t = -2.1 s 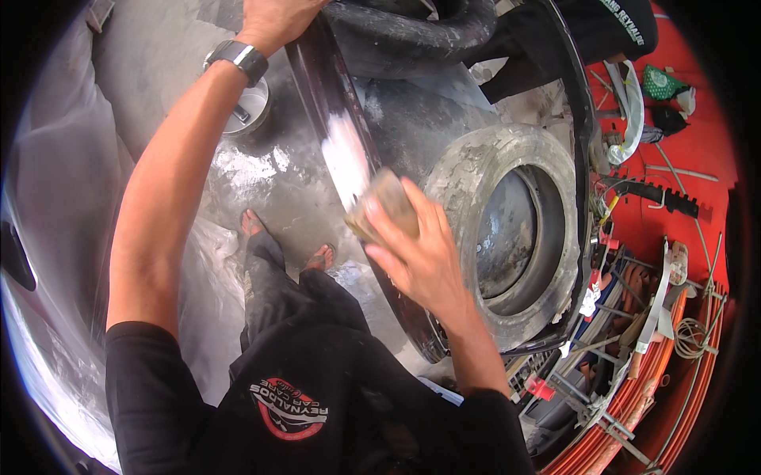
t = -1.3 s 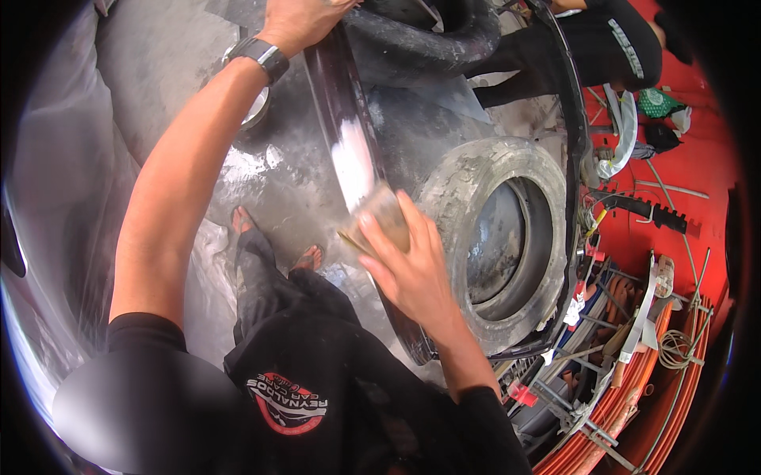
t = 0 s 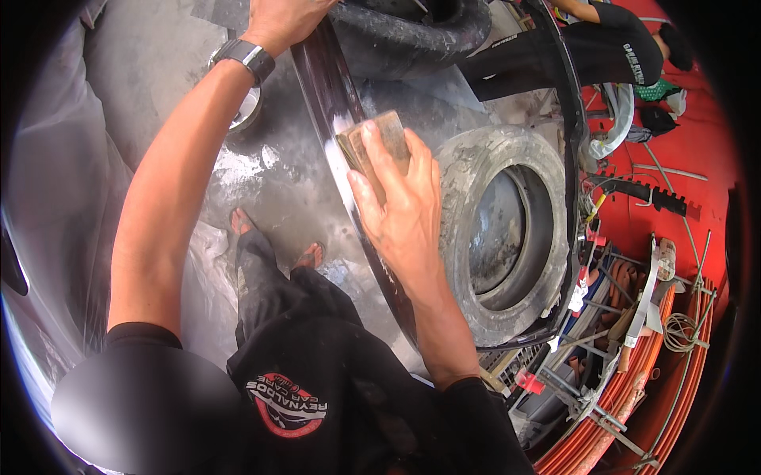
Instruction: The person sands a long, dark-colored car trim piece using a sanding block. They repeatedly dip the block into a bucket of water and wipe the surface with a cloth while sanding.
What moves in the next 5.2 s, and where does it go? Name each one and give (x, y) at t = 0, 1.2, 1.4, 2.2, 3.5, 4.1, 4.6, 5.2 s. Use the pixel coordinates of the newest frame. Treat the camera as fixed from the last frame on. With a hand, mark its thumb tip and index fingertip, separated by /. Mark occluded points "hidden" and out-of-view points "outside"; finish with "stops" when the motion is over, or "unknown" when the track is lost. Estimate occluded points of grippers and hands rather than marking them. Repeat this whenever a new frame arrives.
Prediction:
wooden sanding block: (377, 151) (361, 160) (359, 112) (363, 140) (379, 217) (367, 136) (359, 162) (390, 251)
yellow-brown sandpaper sheet: (373, 151) (357, 160) (356, 112) (359, 139) (375, 217) (364, 135) (356, 160) (386, 251)
right hand: (360, 193)/(367, 144) (341, 175)/(352, 122) (338, 153)/(351, 97) (342, 177)/(356, 124) (354, 235)/(364, 190) (347, 187)/(360, 136) (339, 205)/(344, 152) (373, 281)/(379, 243)

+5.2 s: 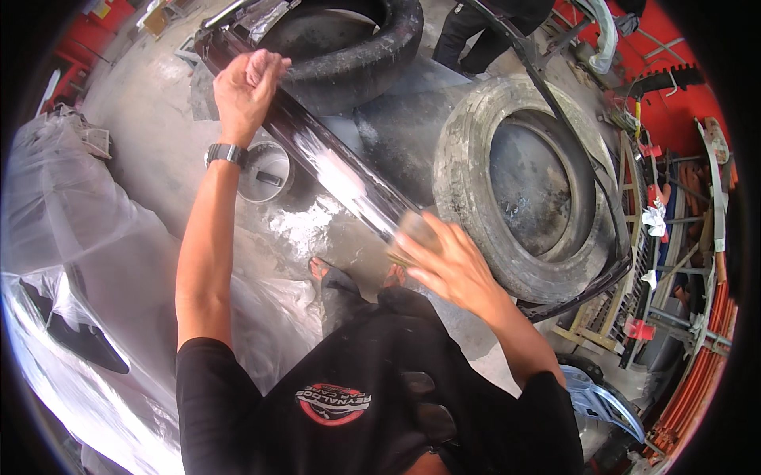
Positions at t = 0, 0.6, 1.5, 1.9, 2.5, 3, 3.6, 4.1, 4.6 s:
wooden sanding block: (415, 239) (500, 276) (524, 286) (410, 220) (364, 194) (333, 142) (392, 154) (497, 271) (536, 273)
yellow-brown sandpaper sheet: (411, 240) (497, 277) (521, 287) (407, 220) (360, 194) (331, 142) (389, 154) (494, 272) (533, 274)
pink cloth: (263, 68) (413, 243) (308, 197) (270, 156) (286, 155) (288, 153) (277, 151) (254, 76) (447, 255)
left hand: (279, 60)/(274, 69) (412, 240)/(419, 227) (309, 197)/(332, 156) (279, 159)/(277, 103) (288, 153)/(279, 109) (289, 154)/(280, 109) (284, 154)/(276, 99) (250, 75)/(261, 55) (438, 256)/(447, 250)
right hand: (413, 271)/(400, 235) (486, 297)/(504, 266) (509, 300)/(529, 269) (408, 253)/(408, 211) (360, 218)/(350, 179) (334, 178)/(325, 136) (385, 180)/(385, 140) (476, 289)/(497, 258) (517, 287)/(541, 260)

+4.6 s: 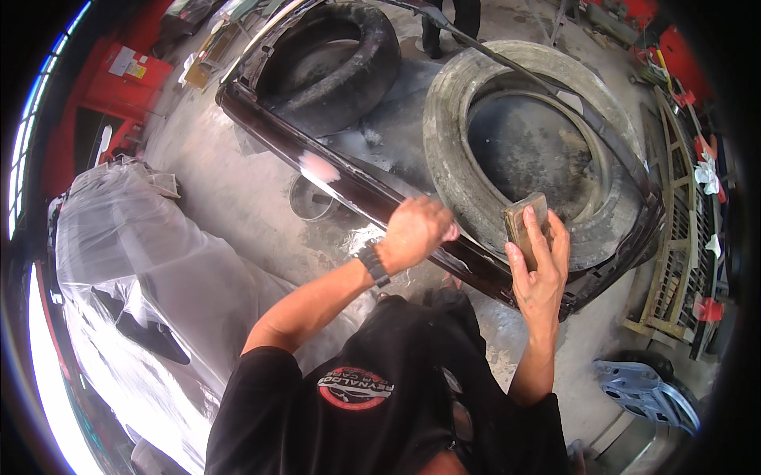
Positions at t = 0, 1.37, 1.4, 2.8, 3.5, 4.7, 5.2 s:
wooden sanding block: (528, 228) (270, 290) (269, 289) (279, 217) (356, 199) hidden hidden
yellow-brown sandpaper sheet: (524, 229) (283, 273) (281, 272) (266, 227) hidden (253, 190) (194, 158)
black rubber sanding block: hidden (321, 201) (321, 201) (321, 201) (321, 201) (235, 175) (176, 157)
pink cloth: (446, 229) (279, 289) (278, 288) (261, 244) (353, 208) (251, 203) (202, 186)
left hand: (438, 232)/(444, 224) (265, 268)/(280, 256) (268, 267)/(281, 255) (259, 229)/(267, 228) (343, 207)/(348, 213) (248, 190)/(255, 190) (191, 164)/(204, 161)
right hand: (512, 248)/(527, 211) (270, 256)/(281, 236) (270, 256)/(282, 236) (276, 208)/(286, 205) (350, 195)/(352, 182) (249, 185)/(261, 170) (189, 165)/(193, 141)

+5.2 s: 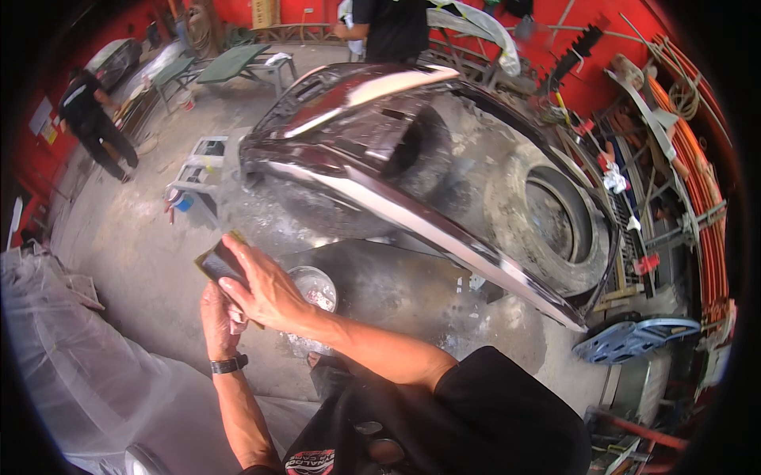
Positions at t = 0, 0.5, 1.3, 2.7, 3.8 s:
yellow-brown sandpaper sheet: (222, 268) (453, 184) (510, 279) (478, 261) (480, 259)
black rubber sanding block: (225, 267) (527, 211) (540, 279) (508, 253) (509, 255)
pink cloth: (237, 313) (412, 225) (411, 209) (403, 217) (398, 212)
left hand: (211, 278)/(228, 271) (438, 189)/(416, 175) (425, 186)/(408, 194) (407, 195)/(390, 200) (399, 197)/(382, 199)
right hand: (227, 281)/(229, 237) (463, 214)/(471, 152) (515, 299)/(514, 264) (490, 279)/(476, 244) (489, 274)/(483, 243)

